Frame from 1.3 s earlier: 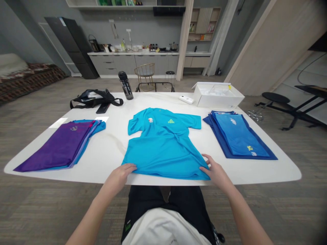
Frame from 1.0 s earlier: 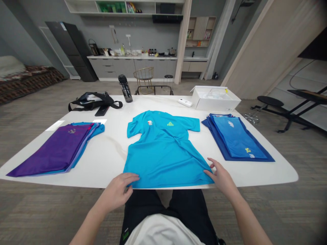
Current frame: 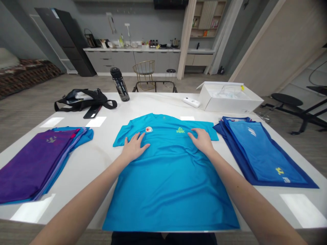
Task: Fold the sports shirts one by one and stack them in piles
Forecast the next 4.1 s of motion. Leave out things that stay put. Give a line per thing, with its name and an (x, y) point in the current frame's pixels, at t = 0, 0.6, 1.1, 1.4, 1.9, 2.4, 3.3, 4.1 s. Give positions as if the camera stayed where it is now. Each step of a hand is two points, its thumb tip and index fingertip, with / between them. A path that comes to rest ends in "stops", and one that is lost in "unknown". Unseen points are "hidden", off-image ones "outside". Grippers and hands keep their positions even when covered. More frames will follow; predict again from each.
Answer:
turquoise sports shirt: (168, 162) (168, 161) (166, 158) (167, 157) (168, 152) (166, 151) stops
left hand: (149, 142)/(145, 133) (154, 123)/(148, 117) (151, 114)/(149, 111) (152, 115)/(150, 115) (148, 110)/(150, 109) (148, 109)/(151, 106) (156, 116)/(151, 111) (137, 116)/(135, 112)
right hand: (189, 133)/(191, 129) (190, 118)/(190, 117) (178, 112)/(179, 111) (173, 118)/(176, 118) (176, 116)/(174, 112) (175, 115)/(175, 113) (168, 115)/(171, 110) (188, 114)/(194, 112)

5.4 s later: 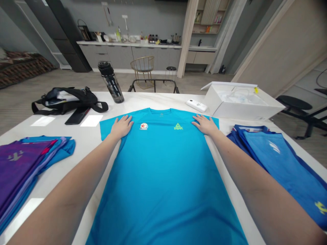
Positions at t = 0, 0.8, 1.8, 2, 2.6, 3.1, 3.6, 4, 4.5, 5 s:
turquoise sports shirt: (163, 165) (165, 170) (168, 183) (169, 191) (168, 199) (170, 202) (171, 204) (168, 196) (167, 187) (166, 184)
left hand: (133, 122)/(133, 116) (144, 160)/(143, 148) (151, 225)/(137, 195) (143, 233)/(137, 202) outside outside outside outside/(149, 229) (145, 235)/(144, 204) (149, 216)/(148, 188)
right hand: (193, 123)/(193, 117) (195, 153)/(197, 143) (193, 223)/(192, 196) (202, 233)/(203, 202) outside outside outside outside (198, 238)/(193, 207) (194, 214)/(193, 186)

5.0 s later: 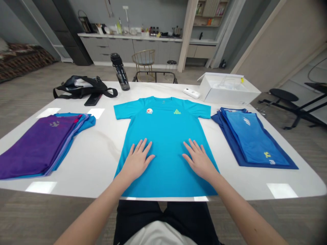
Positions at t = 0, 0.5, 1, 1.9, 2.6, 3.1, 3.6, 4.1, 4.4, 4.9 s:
right hand: (183, 155)/(184, 143) (180, 142)/(182, 131) (196, 134)/(190, 130) unknown

